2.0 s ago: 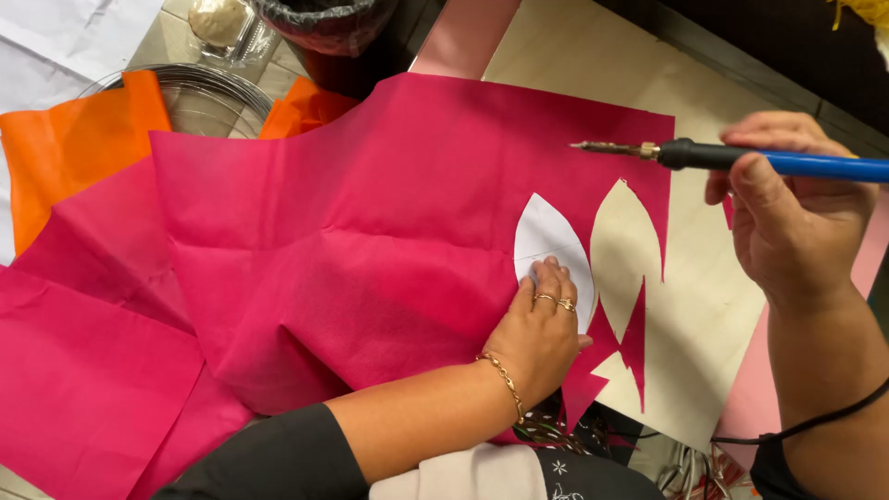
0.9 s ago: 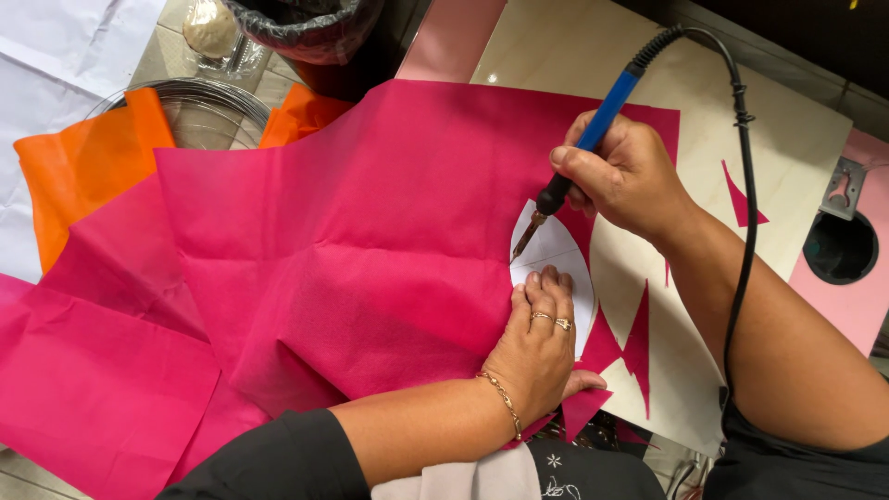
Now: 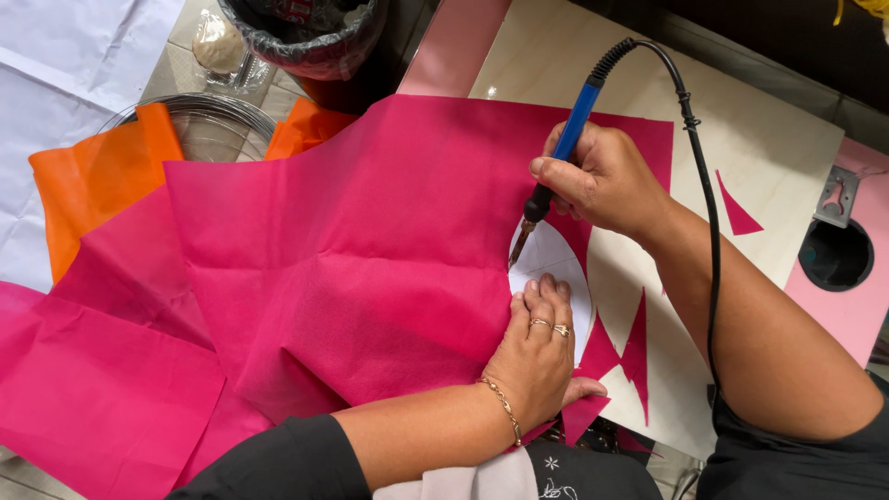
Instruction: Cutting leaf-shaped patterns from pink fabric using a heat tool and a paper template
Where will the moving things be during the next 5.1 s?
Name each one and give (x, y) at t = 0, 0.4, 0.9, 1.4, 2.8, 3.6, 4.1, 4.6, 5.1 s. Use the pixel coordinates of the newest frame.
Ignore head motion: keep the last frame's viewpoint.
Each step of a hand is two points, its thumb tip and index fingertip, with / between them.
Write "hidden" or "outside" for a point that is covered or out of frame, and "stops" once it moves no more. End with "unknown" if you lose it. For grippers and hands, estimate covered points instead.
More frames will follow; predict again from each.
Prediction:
blue and black soldering iron: (560, 160) (555, 151) (550, 146) (548, 139) (556, 121) (559, 114) (561, 110) (556, 114) (563, 106)
left hand: (609, 392)/(566, 291) (615, 381)/(563, 293) (622, 378)/(563, 293) (627, 362)/(562, 294) (625, 358)/(563, 289) (627, 345)/(560, 282) (627, 339)/(562, 267) (623, 340)/(562, 267) (625, 338)/(563, 259)
right hand: (534, 165)/(547, 182) (532, 159)/(545, 176) (526, 152)/(539, 169) (523, 146)/(536, 159) (532, 127)/(548, 146) (537, 120)/(548, 136) (540, 115)/(550, 132) (533, 122)/(546, 137) (541, 111)/(553, 127)

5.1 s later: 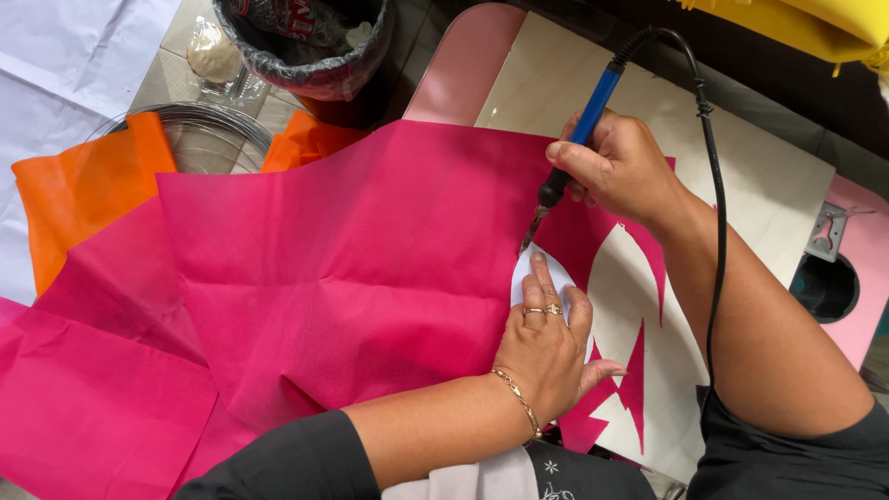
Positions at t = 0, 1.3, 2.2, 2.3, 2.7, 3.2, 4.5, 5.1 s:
blue and black soldering iron: (574, 146) (583, 139) (587, 138) (587, 137) (589, 135) (590, 133) (597, 127) (639, 133)
left hand: (626, 370)/(567, 289) (622, 366)/(566, 275) stops
right hand: (551, 150)/(563, 166) (563, 141)/(572, 154) (566, 142)/(576, 154) (566, 141)/(577, 151) (570, 140)/(578, 152) (571, 138)/(580, 148) (578, 129)/(586, 141) (617, 129)/(625, 146)

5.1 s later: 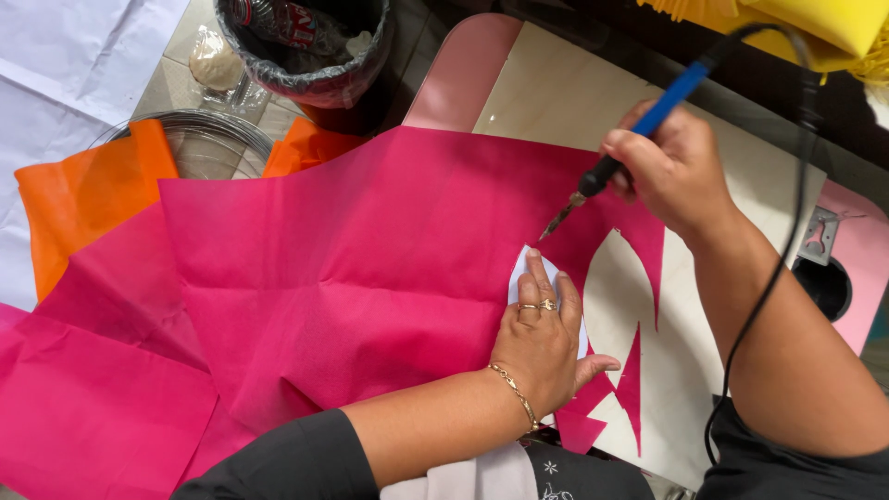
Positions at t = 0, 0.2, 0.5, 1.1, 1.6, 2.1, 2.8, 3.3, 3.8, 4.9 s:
blue and black soldering iron: (631, 139) (727, 180) outside (859, 296) (832, 287) (820, 299) (827, 290) stops
left hand: (618, 363)/(561, 275) (617, 362)/(561, 275) (591, 341)/(563, 276) (558, 334)/(565, 280) (556, 330)/(563, 278) (555, 332)/(561, 277) (535, 343)/(548, 298) (495, 238)/(495, 183) (496, 237)/(503, 187) (492, 311)/(485, 250)
right hand: (610, 136)/(618, 152) (707, 166)/(706, 171) outside outside/(854, 289) (856, 301)/(823, 283) (815, 303)/(845, 280) (545, 334)/(555, 298) (538, 332)/(543, 299) (536, 334)/(546, 299) (522, 335)/(547, 299)

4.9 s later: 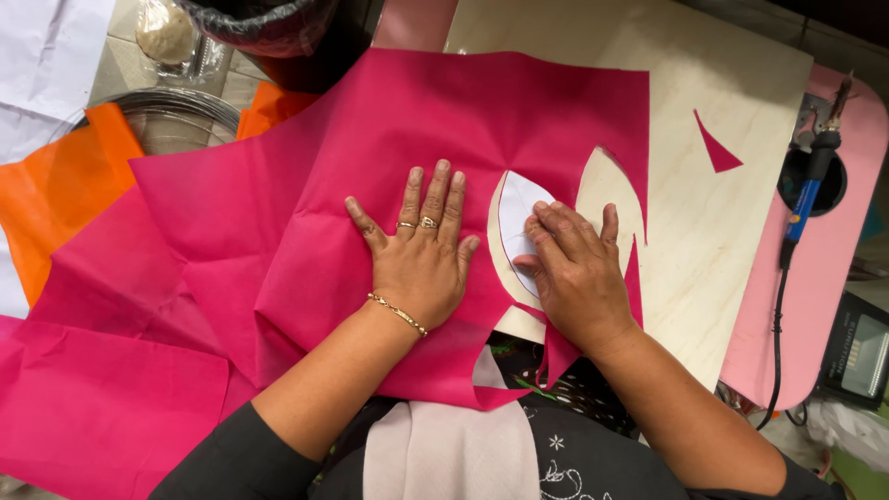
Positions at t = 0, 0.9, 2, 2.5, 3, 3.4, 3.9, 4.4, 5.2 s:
white leaf-shaped paper template: (532, 236) (529, 241) (534, 245) (547, 253) (627, 238) (537, 248) stops
left hand: (475, 239)/(460, 177) (519, 134)/(543, 100) (534, 267)/(513, 218) (528, 260)/(507, 224) (515, 259)/(516, 231) (489, 240)/(499, 203) (508, 248)/(511, 206) (511, 249)/(511, 211) (529, 269)/(507, 200)
right hand: (508, 259)/(529, 219) (515, 260)/(530, 224) (548, 256)/(571, 220) (580, 249)/(598, 222) (669, 245)/(680, 217) (570, 235)/(576, 215) (562, 236)/(567, 220) (561, 237)/(566, 221) (545, 262)/(564, 215)

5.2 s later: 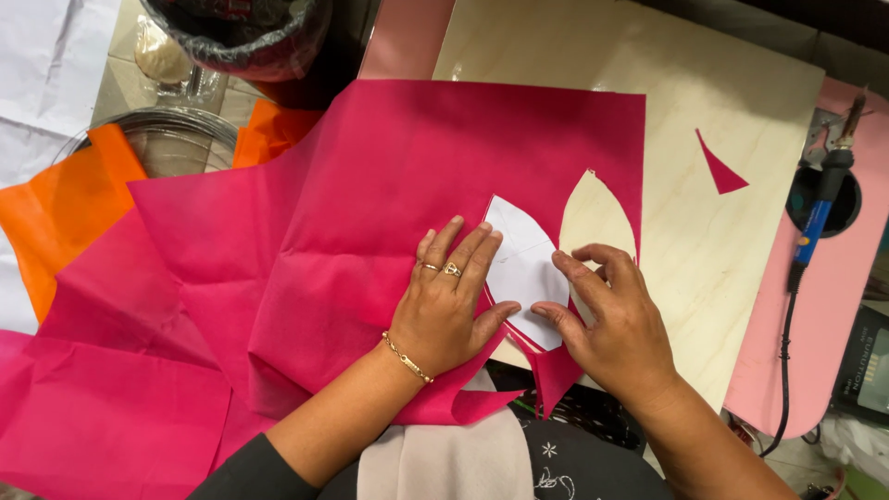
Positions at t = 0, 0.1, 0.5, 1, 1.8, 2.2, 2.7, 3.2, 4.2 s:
left hand: (521, 304)/(497, 235) (520, 310)/(495, 233) (517, 326)/(497, 235) (516, 329)/(501, 240) (518, 329)/(496, 244) (519, 328)/(497, 245) (510, 328)/(499, 232) (509, 328)/(501, 212) (505, 325)/(502, 226)
right hand: (537, 298)/(556, 251) (530, 302)/(547, 255) (531, 304)/(545, 258) (535, 309)/(552, 262) (543, 322)/(559, 272) (540, 327)/(558, 272) (536, 332)/(552, 288) (544, 330)/(554, 291) (838, 234)/(799, 201)

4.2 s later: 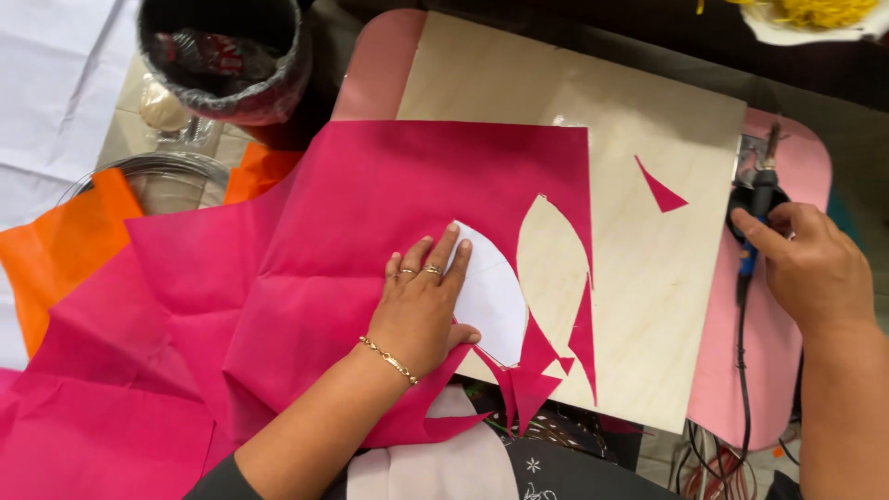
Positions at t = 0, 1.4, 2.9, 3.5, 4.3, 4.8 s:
blue and black soldering iron: (758, 217) (581, 276) (560, 256) (568, 259) (559, 253) (574, 262)
right hand: (780, 245)/(740, 216) (564, 285)/(568, 268) (545, 273)/(548, 252) (554, 276)/(555, 255) (546, 270)/(547, 248) (562, 278)/(563, 260)

